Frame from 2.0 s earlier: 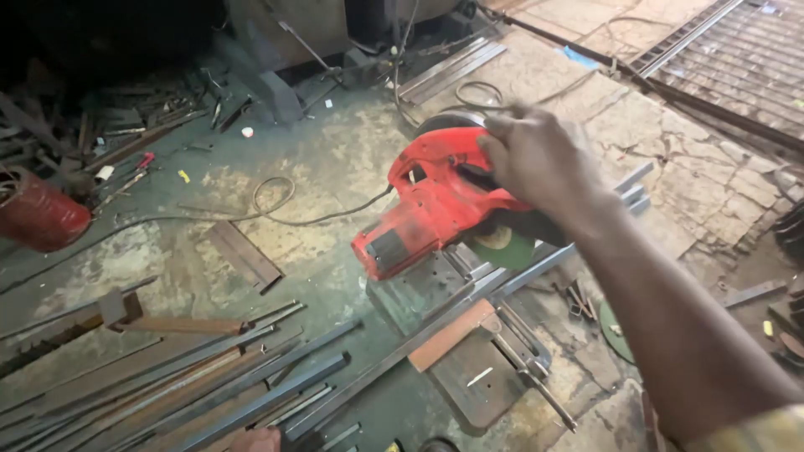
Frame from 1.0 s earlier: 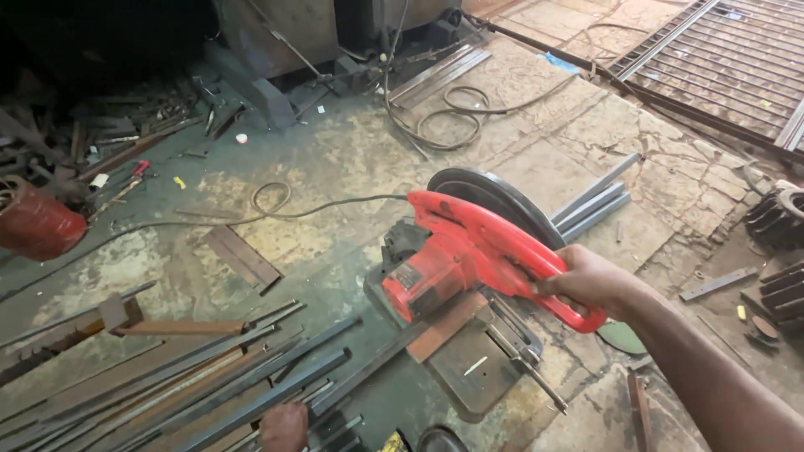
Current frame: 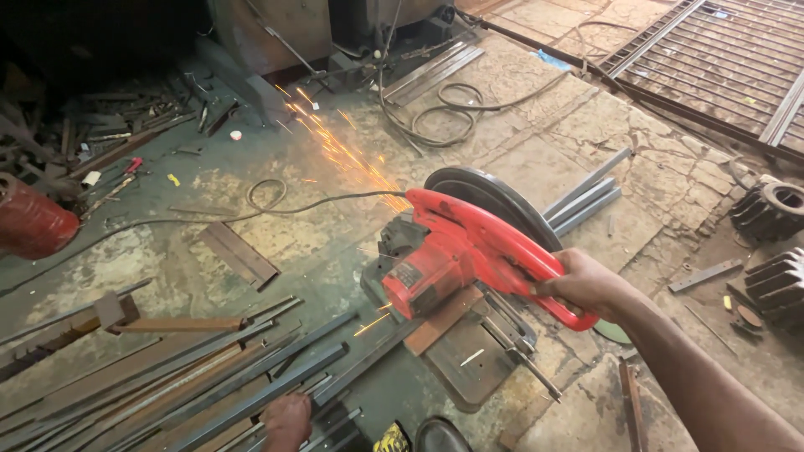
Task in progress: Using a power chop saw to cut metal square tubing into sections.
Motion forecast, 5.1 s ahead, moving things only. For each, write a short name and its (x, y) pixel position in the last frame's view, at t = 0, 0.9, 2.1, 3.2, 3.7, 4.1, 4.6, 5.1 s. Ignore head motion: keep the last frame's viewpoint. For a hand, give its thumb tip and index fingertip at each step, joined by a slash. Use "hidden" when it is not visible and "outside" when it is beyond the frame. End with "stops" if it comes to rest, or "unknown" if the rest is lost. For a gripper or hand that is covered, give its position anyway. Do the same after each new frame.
red chop saw: (467, 260) (478, 262) (474, 268) (468, 240) (470, 219) (472, 221) (469, 232) (467, 251)
long dark steel tube: (383, 349) (379, 346) (374, 348) (422, 326) (427, 349) hidden hidden hidden
rusty metal block: (443, 321) (443, 321) (443, 321) (443, 321) (443, 321) (443, 321) (443, 321) (459, 348)
vise screw with crank handle: (531, 369) (531, 369) (531, 369) (531, 369) (531, 369) (531, 369) (531, 369) (545, 388)
left hand: (301, 426)/(300, 416) (321, 429)/(312, 394) (338, 435)/(313, 384) (389, 382)/(376, 363) (383, 401)/(375, 376) unknown
right hand: (533, 291)/(533, 285) (545, 303)/(540, 286) (543, 306)/(541, 291) (506, 202)/(527, 184) (483, 141)/(505, 124) (491, 120)/(503, 119) (579, 370)/(579, 369) (551, 417)/(556, 409)

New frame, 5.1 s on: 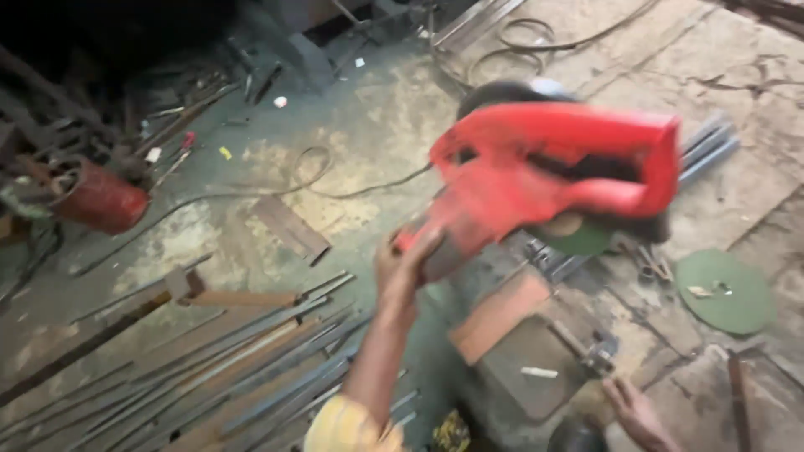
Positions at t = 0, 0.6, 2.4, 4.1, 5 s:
red chop saw: (515, 207) (437, 252) (434, 198) (419, 254) (482, 270)
rusty metal block: (500, 314) (458, 363) (447, 298) (461, 341) (479, 360)
vise screw with crank handle: (601, 364) outside (598, 425) stops
left hand: (433, 236)/(409, 225) (351, 286)/(318, 274) unknown
right hand: (609, 391)/(616, 382) (558, 420)/(562, 402) (582, 369)/(575, 376) (503, 451)/(488, 417) (560, 263)/(566, 274)

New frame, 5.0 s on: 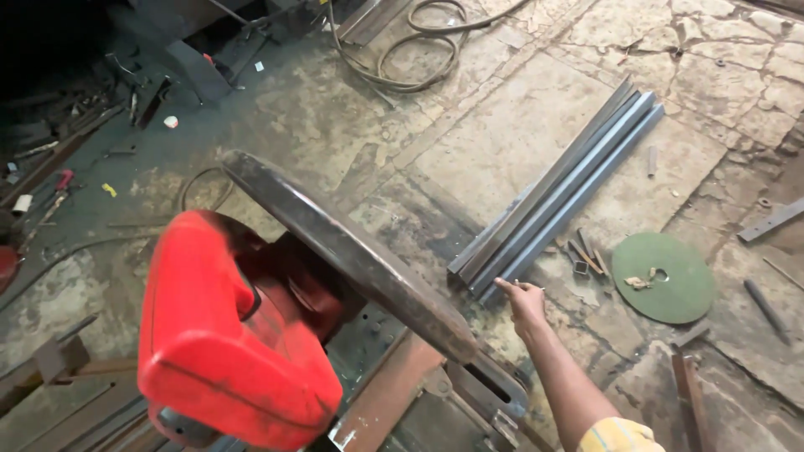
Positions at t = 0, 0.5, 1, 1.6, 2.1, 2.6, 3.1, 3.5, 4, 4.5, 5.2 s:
blue-gray square steel tube: (575, 203) (590, 207) (613, 208) (634, 324) (607, 361) (576, 383) (574, 391) (699, 384) outside (588, 173) (579, 229)
blue-gray square steel tube: (565, 195) (565, 195) (595, 200) (605, 307) (536, 359) (512, 393) (527, 451) stops
left hand: (275, 435)/(251, 414) (290, 416)/(275, 387) (430, 339)/(419, 320) (592, 381)/(576, 379) (477, 451)/(468, 439) outside/(428, 443) outside outside unknown
right hand: (495, 280)/(505, 290) (500, 276)/(511, 277) (542, 284)/(542, 286) (576, 421)/(571, 415) outside outside unknown

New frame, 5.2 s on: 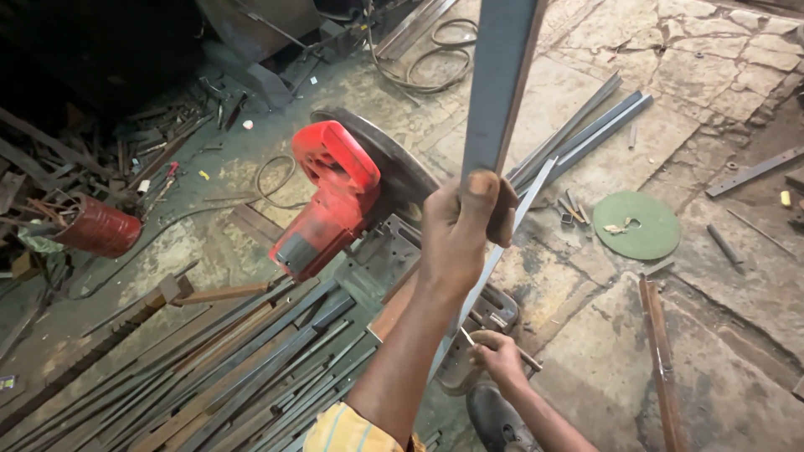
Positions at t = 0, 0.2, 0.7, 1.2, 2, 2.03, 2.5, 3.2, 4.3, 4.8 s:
blue-gray square steel tube: (499, 107) (509, 113) (506, 120) (440, 142) (225, 391) (227, 393) (339, 372) (350, 374) (348, 337) (366, 326)
blue-gray square steel tube: (486, 270) (486, 270) (486, 270) (486, 270) (508, 300) (517, 300) (396, 298) stops
rusty metal block: (394, 309) (394, 309) (394, 309) (394, 309) (394, 309) (394, 309) (394, 309) (394, 309) (409, 303) (410, 299)
white chalk stick: (467, 336) (465, 337) (463, 339) (455, 368) (495, 353) (497, 353) (518, 345) (430, 349) stops
left hand: (483, 174)/(512, 206) (495, 177)/(518, 206) (493, 176)/(516, 206) (455, 194)/(469, 210) (96, 447)/(149, 408) (110, 446)/(157, 416) (283, 401)/(294, 396) (380, 370)/(358, 346) (365, 320)/(367, 328) (369, 322)/(372, 328)
right hand: (475, 347)/(470, 337) (472, 343)/(467, 335) (473, 349)/(462, 334) (466, 377)/(448, 367) (550, 369)/(539, 366) (571, 375)/(557, 369) (513, 369)/(511, 343) (435, 288)/(423, 266) (395, 336)/(424, 311) (384, 340)/(427, 306)

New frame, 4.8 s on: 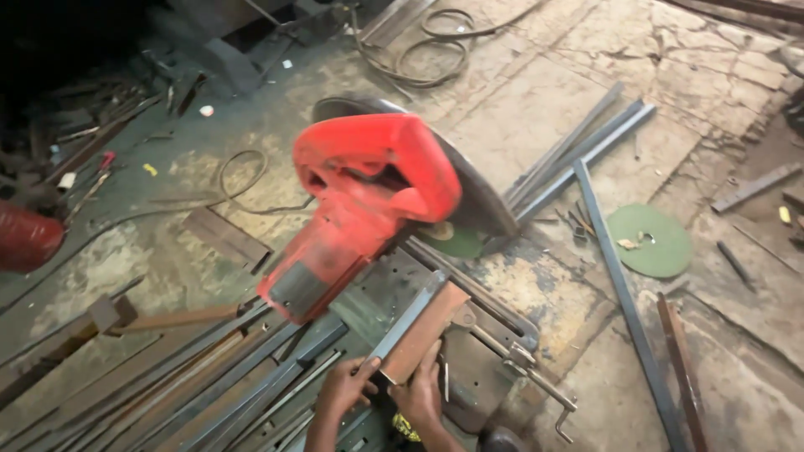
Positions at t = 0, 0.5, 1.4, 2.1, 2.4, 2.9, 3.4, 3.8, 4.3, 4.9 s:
red chop saw: (367, 226) (367, 226) (357, 248) (394, 301) (398, 299) (406, 301) (409, 302) (405, 292) (367, 231) (367, 231)
right hand: (395, 381)/(443, 338) (399, 378)/(447, 333) (381, 187)/(409, 173) (461, 326)/(448, 285) (463, 326)/(450, 278) (474, 330)/(460, 277) (487, 338)/(476, 283) (477, 245)/(489, 245) (446, 320)/(476, 288) (413, 390)/(427, 342)

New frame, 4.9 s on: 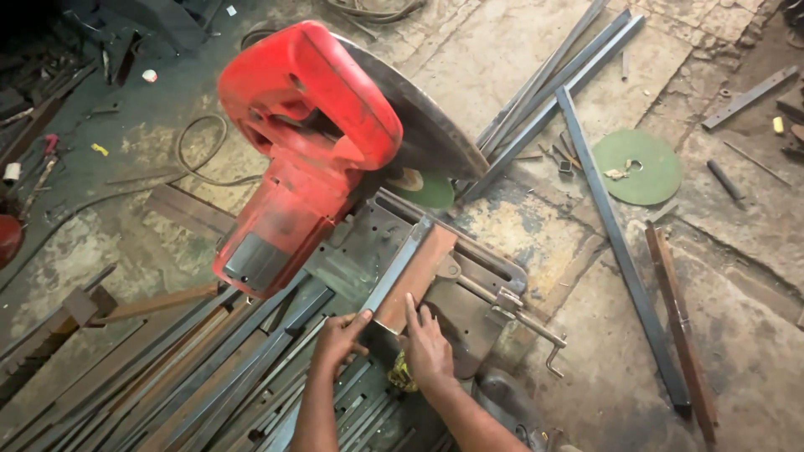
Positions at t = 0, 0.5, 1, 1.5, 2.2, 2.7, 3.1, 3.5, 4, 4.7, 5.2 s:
red chop saw: (320, 182) (320, 182) (320, 182) (320, 205) (355, 247) (362, 243) (321, 203) stops
blue-gray square steel tube: (363, 316) (363, 316) (360, 316) (356, 318) (338, 335) (345, 329) (353, 322) (357, 316) stops
left hand: (367, 313)/(369, 320) (369, 313)/(366, 317) (366, 313)/(365, 320) (364, 313)/(364, 321) (358, 315)/(351, 310) (360, 315)/(354, 316) (362, 314)/(362, 325) stops
right hand: (401, 342)/(411, 294) (400, 340)/(412, 292) (391, 318)/(386, 294) (342, 155)/(379, 115) (457, 277)/(500, 260) (457, 250)/(487, 243) (312, 134)/(317, 94) (507, 332)/(517, 293) (557, 352)/(531, 317) (561, 299)/(553, 327) (558, 356)/(580, 316)

